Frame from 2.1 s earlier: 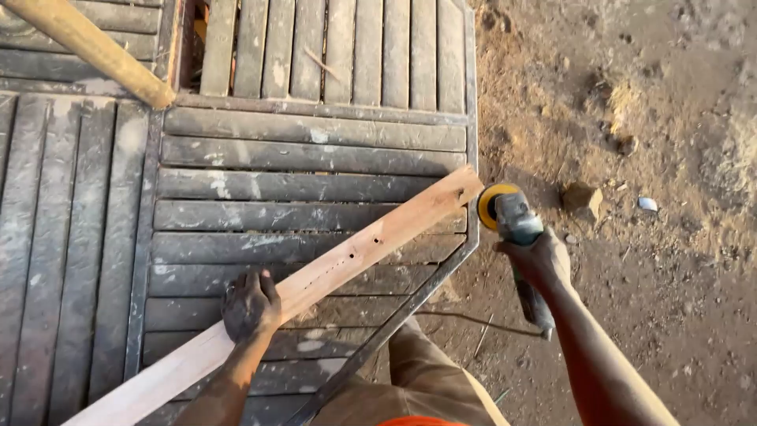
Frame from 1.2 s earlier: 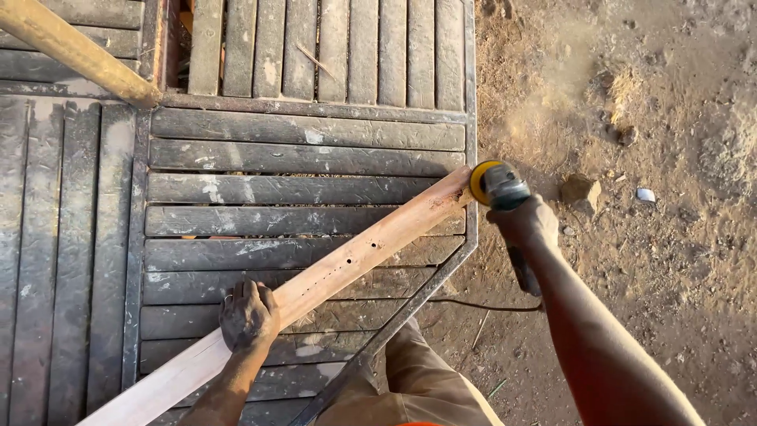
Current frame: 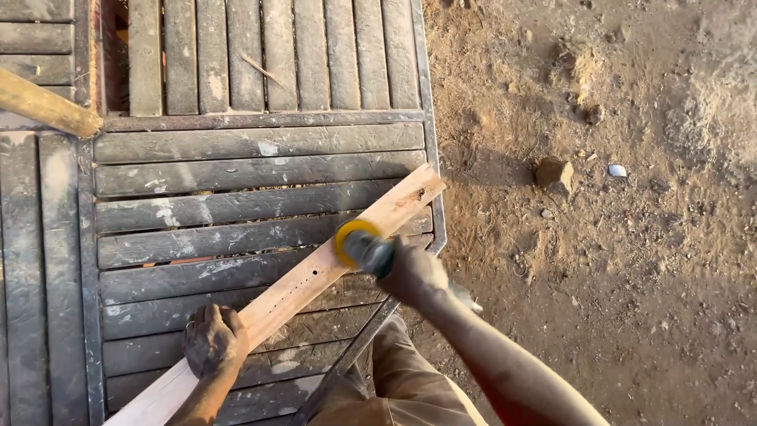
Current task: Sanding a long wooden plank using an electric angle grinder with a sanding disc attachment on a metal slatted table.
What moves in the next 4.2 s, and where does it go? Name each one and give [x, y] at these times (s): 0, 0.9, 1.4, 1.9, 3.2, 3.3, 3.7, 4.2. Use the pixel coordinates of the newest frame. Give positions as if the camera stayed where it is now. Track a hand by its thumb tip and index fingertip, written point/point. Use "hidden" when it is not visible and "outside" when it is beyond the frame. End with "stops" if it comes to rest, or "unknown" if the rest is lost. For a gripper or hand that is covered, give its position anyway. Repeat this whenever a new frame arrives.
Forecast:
angle grinder with yellow sanding disc: [381, 258] [400, 271] [413, 236] [462, 234] [447, 207] [422, 228] [409, 244] [356, 289]
right hand: [383, 266]/[401, 253] [404, 277]/[416, 268] [411, 255]/[428, 232] [444, 250]/[465, 243] [427, 224]/[447, 221] [404, 251]/[435, 235] [397, 261]/[432, 247] [360, 296]/[378, 262]

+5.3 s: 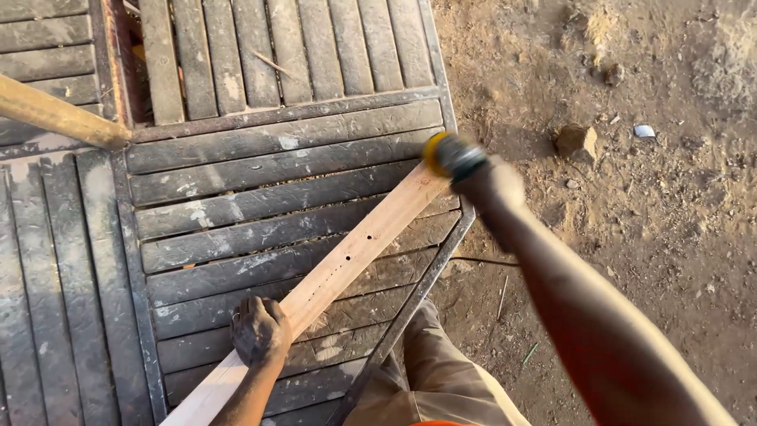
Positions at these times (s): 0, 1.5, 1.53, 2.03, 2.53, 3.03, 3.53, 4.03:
long wooden plank: [231, 369] [237, 349] [237, 350] [216, 358] [209, 381] [214, 381] [230, 370] [237, 364]
angle grinder with yellow sanding disc: [468, 168] [510, 298] [511, 302] [515, 307] [539, 296] [457, 291] [520, 255] [406, 312]
left hand: [268, 303]/[265, 307] [316, 317]/[282, 275] [310, 312]/[280, 273] [303, 303]/[272, 270] [319, 338]/[306, 305] [315, 335]/[300, 303] [326, 335]/[304, 297] [317, 337]/[300, 294]
right hand: [454, 191]/[467, 183] [489, 314]/[493, 295] [490, 317]/[496, 299] [493, 323]/[502, 316] [509, 306]/[547, 296] [445, 316]/[472, 291] [496, 276]/[517, 264] [415, 319]/[427, 297]

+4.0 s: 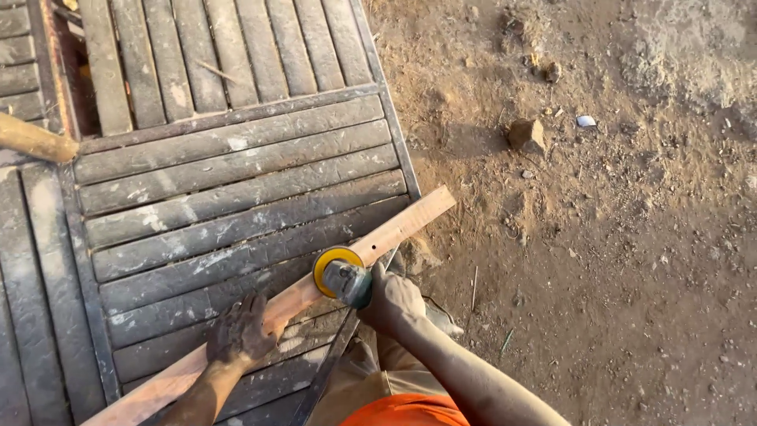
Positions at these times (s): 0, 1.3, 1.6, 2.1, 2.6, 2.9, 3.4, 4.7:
angle grinder with yellow sanding disc: [361, 288] [460, 234] [377, 275] [416, 252] [495, 218] [422, 258] [481, 235] [428, 234]
right hand: [369, 293]/[381, 272] [447, 254]/[471, 242] [388, 284]/[394, 266] [414, 261]/[435, 251] [476, 233]/[495, 224] [419, 271]/[438, 251] [464, 256]/[491, 240] [413, 247]/[432, 242]

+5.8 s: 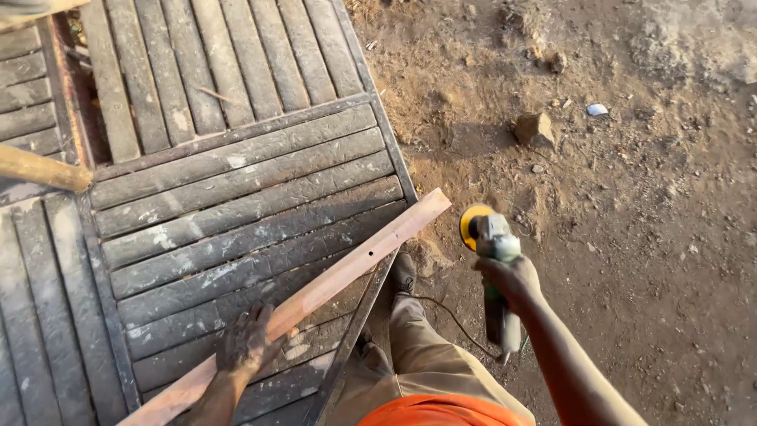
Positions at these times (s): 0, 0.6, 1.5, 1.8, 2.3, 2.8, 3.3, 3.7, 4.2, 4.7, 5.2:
long wooden plank: [213, 369] [282, 333] [280, 341] [278, 343] [279, 340] [278, 337] [282, 330] [283, 332] [286, 329] [293, 327] [297, 321]
angle grinder with yellow sanding disc: [498, 258] [515, 265] [367, 317] [386, 284] [353, 307] [473, 230] [350, 319] [476, 209] [375, 264] [406, 250] [509, 192]
left hand: [294, 335]/[270, 306] [376, 275]/[357, 256] [269, 372]/[237, 337] [268, 371]/[233, 335] [270, 367]/[234, 332] [268, 369]/[235, 335] [266, 374]/[234, 337] [266, 372]/[235, 346] [262, 375]/[234, 358] [262, 373]/[236, 358] [263, 369]/[236, 347]
right hand: [477, 269]/[486, 270] [481, 271]/[497, 279] [374, 329]/[388, 311] [384, 305]/[403, 288] [358, 318]/[371, 302] [456, 253]/[481, 240] [360, 326]/[374, 311] [449, 230]/[472, 222] [377, 287]/[393, 265] [404, 268]/[422, 249] [489, 211]/[512, 199]

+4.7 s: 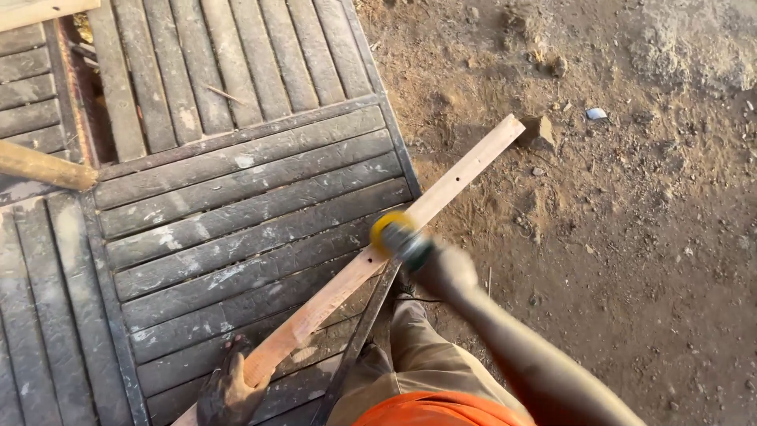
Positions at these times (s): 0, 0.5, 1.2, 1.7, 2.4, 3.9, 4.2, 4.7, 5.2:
long wooden plank: [298, 327] [302, 321] [296, 328] [264, 359] [284, 339] [281, 335] [295, 320] [302, 319] [301, 318]
angle grinder with yellow sanding disc: [415, 251] [517, 193] [420, 247] [319, 349] [290, 367] [325, 355] [268, 408] [300, 365] [405, 273]
left hand: [267, 373]/[241, 358] [267, 369]/[240, 347] [271, 371]/[240, 339] [246, 420]/[189, 380] outside outside outside outside outside
right hand: [413, 269]/[430, 250] [497, 212]/[520, 200] [415, 258]/[433, 255] [325, 361]/[340, 336] [295, 382]/[311, 354] [313, 374]/[332, 360] [272, 421]/[290, 405] [308, 394]/[323, 371] [384, 286]/[408, 290]

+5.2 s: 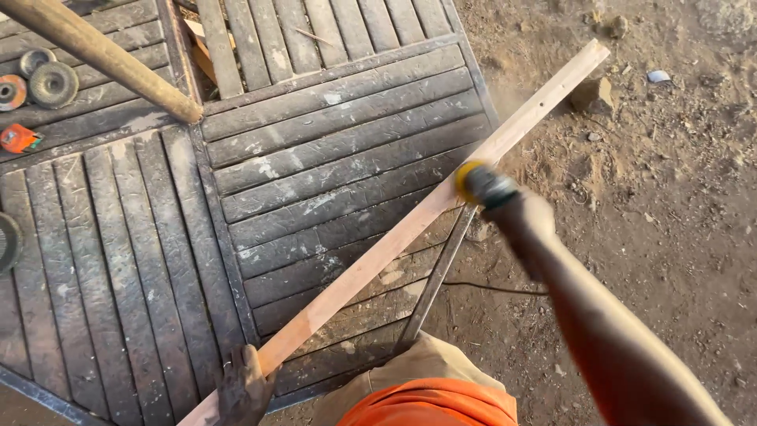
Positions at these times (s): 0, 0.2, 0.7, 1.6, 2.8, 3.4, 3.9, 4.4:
long wooden plank: [381, 254] [379, 255] [381, 254] [381, 252] [345, 288] [324, 307] stops
angle grinder with yellow sanding disc: [498, 195] [493, 191] [447, 230] [499, 203] [333, 342] [291, 370] [366, 322] [244, 418]
left hand: [283, 365]/[253, 360] [278, 364]/[249, 359] [279, 368]/[252, 356] [275, 367]/[247, 353] [257, 403]/[214, 362] outside/[160, 412] outside/[167, 411] outside/[167, 419]
right hand: [478, 207]/[499, 214] [482, 206]/[496, 212] [429, 250]/[450, 240] [474, 226]/[491, 220] [340, 359]/[353, 337] [288, 396]/[308, 368] [342, 348]/[371, 334] outside/[268, 407]

